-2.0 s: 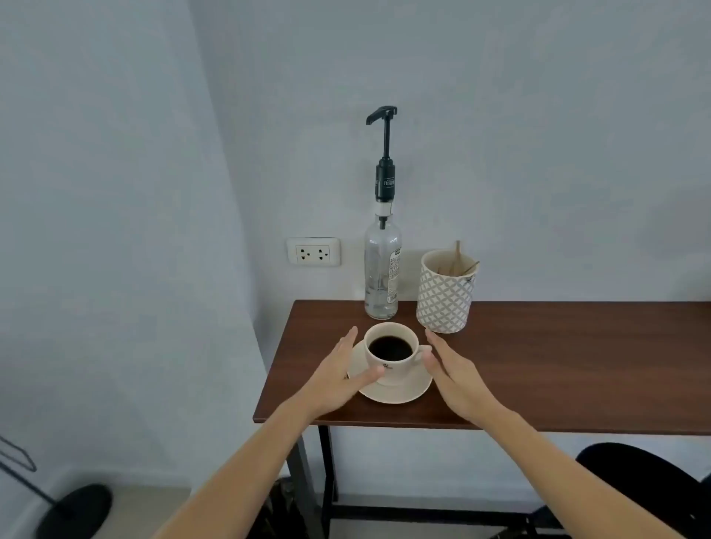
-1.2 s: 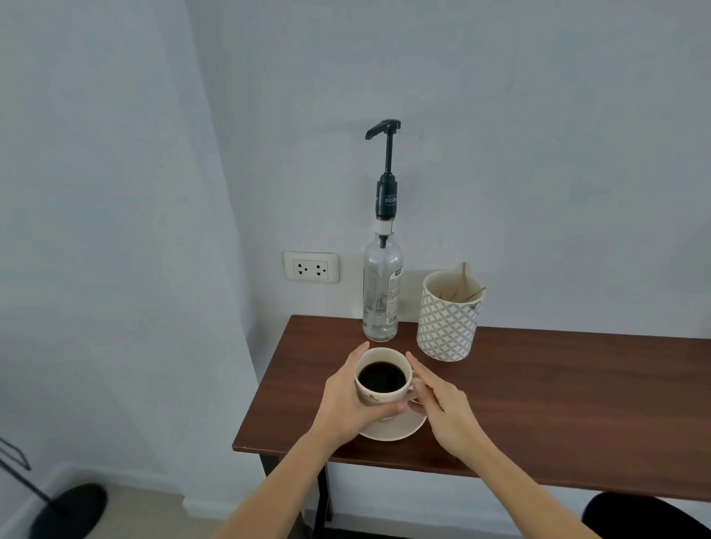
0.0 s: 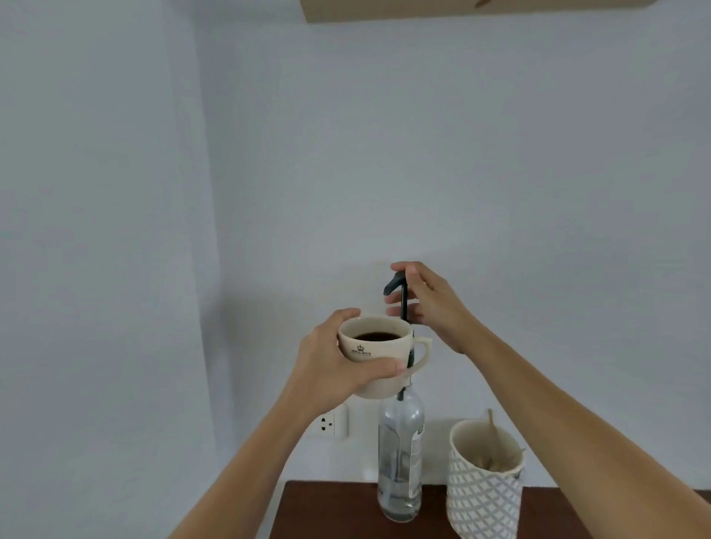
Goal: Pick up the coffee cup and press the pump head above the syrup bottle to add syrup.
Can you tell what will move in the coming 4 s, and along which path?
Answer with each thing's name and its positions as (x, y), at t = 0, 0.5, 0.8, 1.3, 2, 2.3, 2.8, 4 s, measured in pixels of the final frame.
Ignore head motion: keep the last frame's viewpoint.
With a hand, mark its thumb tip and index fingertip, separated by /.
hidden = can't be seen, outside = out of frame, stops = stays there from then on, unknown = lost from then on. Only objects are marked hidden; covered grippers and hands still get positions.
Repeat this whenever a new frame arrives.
white coffee cup: (377, 353) (382, 344) (380, 336) stops
left hand: (403, 367)/(364, 309) (400, 352)/(366, 301) (411, 342)/(365, 292) stops
right hand: (411, 265)/(391, 271) (399, 267)/(388, 283) (399, 268)/(388, 282) (404, 274)/(395, 285) (404, 279)/(397, 288) (404, 281)/(397, 289) (407, 267)/(393, 278) (406, 278)/(397, 287)

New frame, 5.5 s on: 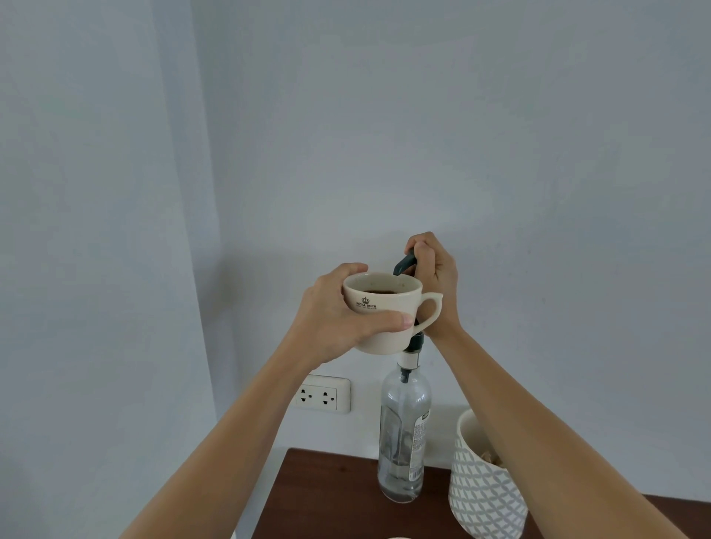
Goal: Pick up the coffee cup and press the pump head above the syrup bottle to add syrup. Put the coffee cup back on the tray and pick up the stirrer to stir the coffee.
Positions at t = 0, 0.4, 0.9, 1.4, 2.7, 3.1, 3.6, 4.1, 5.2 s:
white coffee cup: (383, 311) (382, 312) (382, 315) (383, 315) outside outside outside stops
wooden stirrer: hidden hidden hidden hidden hidden hidden hidden (523, 451) outside
left hand: (410, 321)/(373, 264) (411, 322)/(373, 264) (412, 329)/(370, 269) (415, 331)/(366, 272) outside/(407, 525) outside/(397, 535) outside outside/(382, 536) outside/(380, 535)
right hand: (420, 248)/(408, 262) (420, 252)/(407, 262) (422, 236)/(404, 245) (458, 270)/(429, 296) outside outside (523, 483)/(542, 459) (503, 449)/(503, 443) outside

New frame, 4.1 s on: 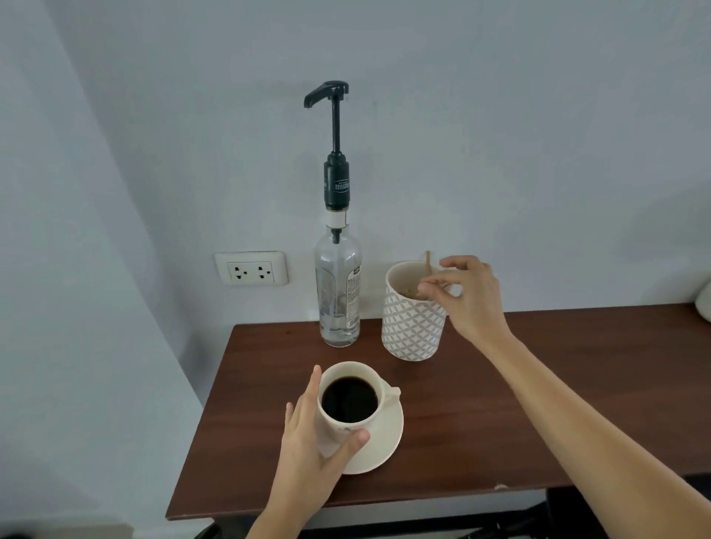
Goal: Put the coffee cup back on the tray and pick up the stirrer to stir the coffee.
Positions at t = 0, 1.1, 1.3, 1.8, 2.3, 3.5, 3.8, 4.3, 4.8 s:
wooden stirrer: (438, 284) (362, 363) (394, 359) (374, 371) (371, 357) (386, 359) (374, 359) (392, 359) (383, 374)
left hand: (371, 430)/(323, 364) (358, 417)/(321, 364) stops
right hand: (422, 285)/(422, 281) (351, 367)/(349, 374) (383, 363)/(385, 374) (362, 380)/(364, 389) (361, 366)/(359, 368) (377, 360)/(376, 367) (363, 364)/(361, 368) (378, 359)/(380, 370) (370, 381)/(371, 389)

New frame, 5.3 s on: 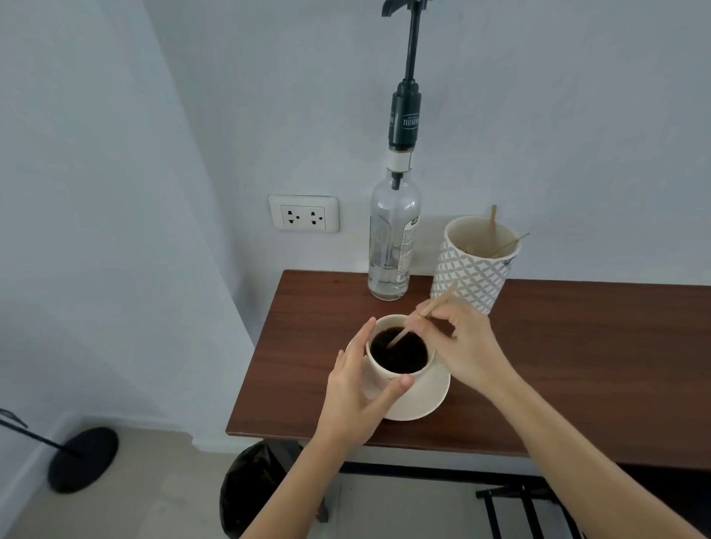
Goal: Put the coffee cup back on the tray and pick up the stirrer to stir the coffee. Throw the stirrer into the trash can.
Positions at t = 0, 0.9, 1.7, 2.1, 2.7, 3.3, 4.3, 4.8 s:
wooden stirrer: (422, 316) (447, 308) (437, 320) (429, 324) (448, 314) (463, 309) (187, 357) (213, 419)
left hand: (413, 373)/(376, 317) (415, 375)/(379, 317) (414, 374)/(378, 317) (413, 373)/(378, 317) (414, 373)/(378, 318) (413, 371)/(370, 317) (177, 339)/(167, 309) (177, 332)/(168, 303)
right hand: (408, 320)/(406, 329) (432, 312)/(434, 326) (424, 323)/(420, 334) (415, 327)/(411, 339) (434, 317)/(432, 325) (450, 315)/(446, 313) (169, 356)/(178, 364) (211, 411)/(217, 416)

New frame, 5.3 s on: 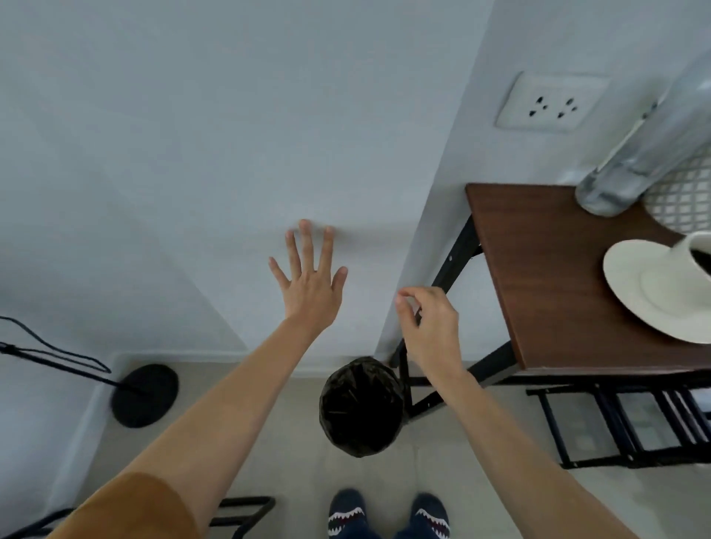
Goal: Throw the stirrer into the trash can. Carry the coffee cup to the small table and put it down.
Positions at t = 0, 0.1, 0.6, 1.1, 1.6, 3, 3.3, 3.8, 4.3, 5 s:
white coffee cup: (683, 275) (683, 275) (683, 275) (683, 275) outside outside outside hidden hidden hidden
white saucer: (662, 291) (662, 291) (662, 291) (662, 291) (674, 329) outside outside hidden hidden hidden
left hand: (341, 266)/(324, 229) (351, 262)/(331, 223) (595, 239)/(579, 179) (658, 298)/(630, 262) (669, 335)/(648, 292) outside outside unknown
right hand: (400, 298)/(399, 292) (409, 277)/(410, 269) outside outside outside outside outside unknown

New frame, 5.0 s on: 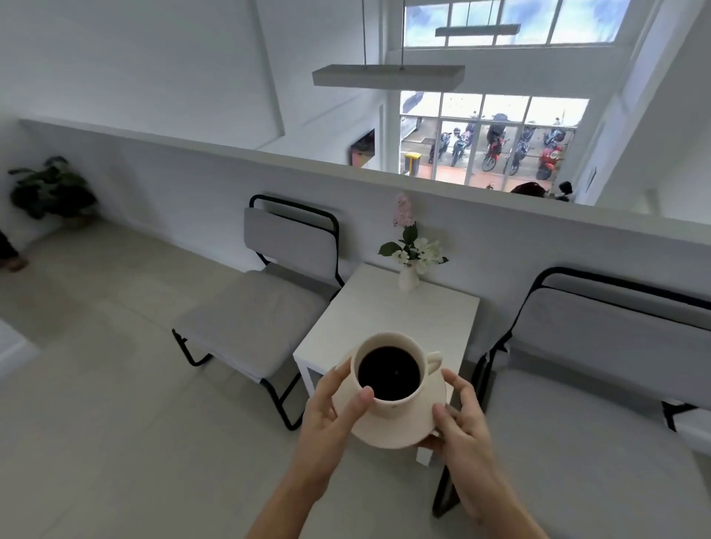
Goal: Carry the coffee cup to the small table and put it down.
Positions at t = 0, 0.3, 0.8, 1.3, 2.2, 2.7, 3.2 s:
white coffee cup: (390, 373) (372, 326) (362, 286) (381, 320) (385, 350) stops
white saucer: (390, 401) (371, 346) (356, 296) (378, 323) (381, 355) stops
left hand: (381, 393)/(369, 356) (362, 331)/(354, 314) (333, 293)/(333, 269) (356, 320)/(361, 306) (364, 349)/(368, 339) (364, 347)/(370, 336) (369, 352)/(378, 332)
right hand: (433, 408)/(434, 374) (401, 357)/(419, 313) (374, 306)/(392, 280) (390, 335)/(404, 321) (392, 363)/(405, 356) (392, 360)/(403, 351) (394, 360)/(401, 343)

